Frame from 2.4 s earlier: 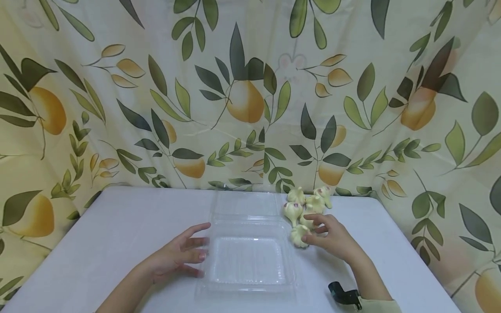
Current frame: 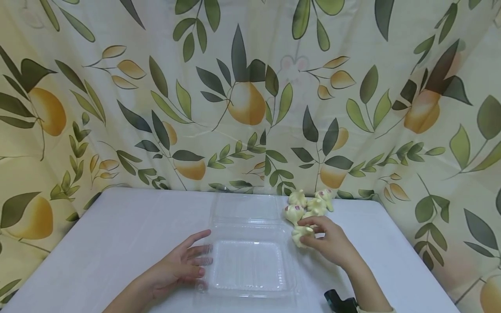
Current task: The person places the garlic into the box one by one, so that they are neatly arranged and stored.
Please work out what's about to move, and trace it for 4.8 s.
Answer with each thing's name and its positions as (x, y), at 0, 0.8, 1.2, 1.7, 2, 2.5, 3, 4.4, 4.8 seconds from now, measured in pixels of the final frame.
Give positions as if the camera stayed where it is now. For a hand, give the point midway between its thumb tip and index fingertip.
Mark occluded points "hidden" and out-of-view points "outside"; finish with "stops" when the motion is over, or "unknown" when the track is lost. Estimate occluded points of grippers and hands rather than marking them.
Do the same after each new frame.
white garlic bulb: (303, 237) (303, 234) (301, 233) (296, 232) (292, 233) (287, 236) (278, 241) (256, 254) (242, 255)
right hand: (308, 231) (308, 227) (306, 226) (302, 227) (298, 228) (292, 232) (284, 238) (261, 252) (248, 253)

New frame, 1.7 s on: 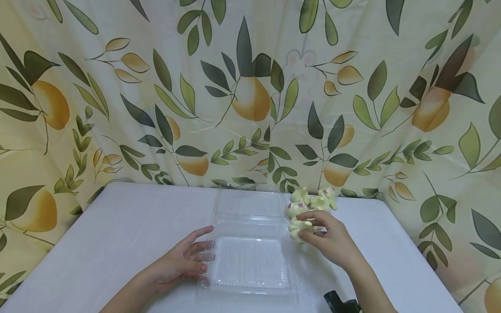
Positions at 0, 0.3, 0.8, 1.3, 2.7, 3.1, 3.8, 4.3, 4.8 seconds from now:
white garlic bulb: (300, 230) (296, 231) (290, 235) (282, 239) (260, 251) (246, 253) (235, 251) (233, 263) (227, 271)
right hand: (306, 225) (302, 227) (295, 230) (287, 236) (265, 249) (251, 251) (240, 249) (238, 260) (234, 269)

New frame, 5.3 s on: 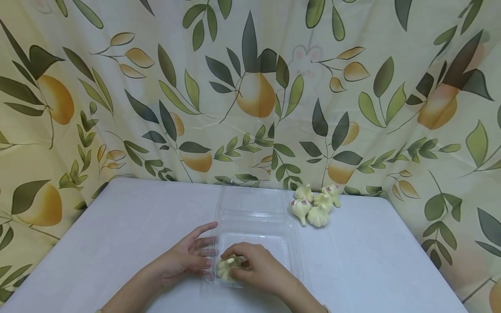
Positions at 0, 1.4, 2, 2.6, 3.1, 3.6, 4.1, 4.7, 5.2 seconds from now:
right hand: (235, 266) (279, 223) (297, 211) (307, 209) (313, 207) (319, 207) (325, 207) (332, 206) (333, 207)

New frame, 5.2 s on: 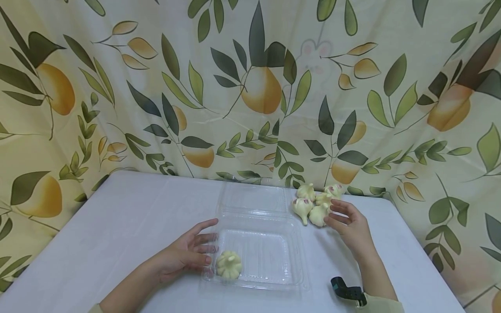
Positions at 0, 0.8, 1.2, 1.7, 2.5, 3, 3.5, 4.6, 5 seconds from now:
white garlic bulb: (319, 216) (318, 219) (315, 221) (314, 223) (313, 221) (311, 219) (307, 218) (303, 213) (298, 213)
right hand: (336, 207) (332, 211) (323, 219) (320, 222) (320, 219) (318, 217) (314, 217) (310, 214) (305, 214)

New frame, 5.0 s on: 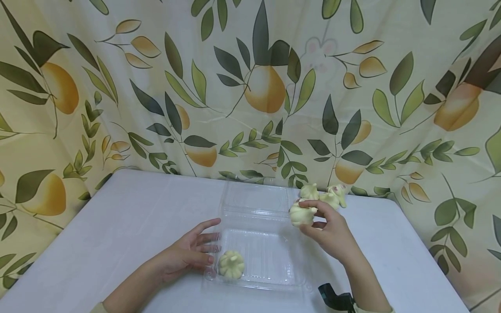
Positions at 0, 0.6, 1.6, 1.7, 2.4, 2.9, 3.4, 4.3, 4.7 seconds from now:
white garlic bulb: (301, 214) (294, 218) (282, 211) (278, 212) (255, 227) (243, 234) (237, 238) (231, 238) (232, 236)
right hand: (308, 215) (300, 219) (289, 212) (286, 214) (261, 228) (251, 236) (245, 239) (239, 239) (239, 236)

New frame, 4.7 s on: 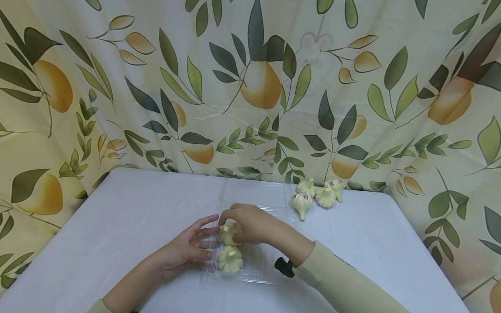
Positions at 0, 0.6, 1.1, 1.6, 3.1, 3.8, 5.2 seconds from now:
garlic bulb with purple marks: (301, 203) (301, 203) (301, 203) (301, 203) (302, 203) (304, 204) (314, 208)
right hand: (237, 232) (246, 217) (264, 211) (290, 203) (312, 204) (314, 206) (318, 206)

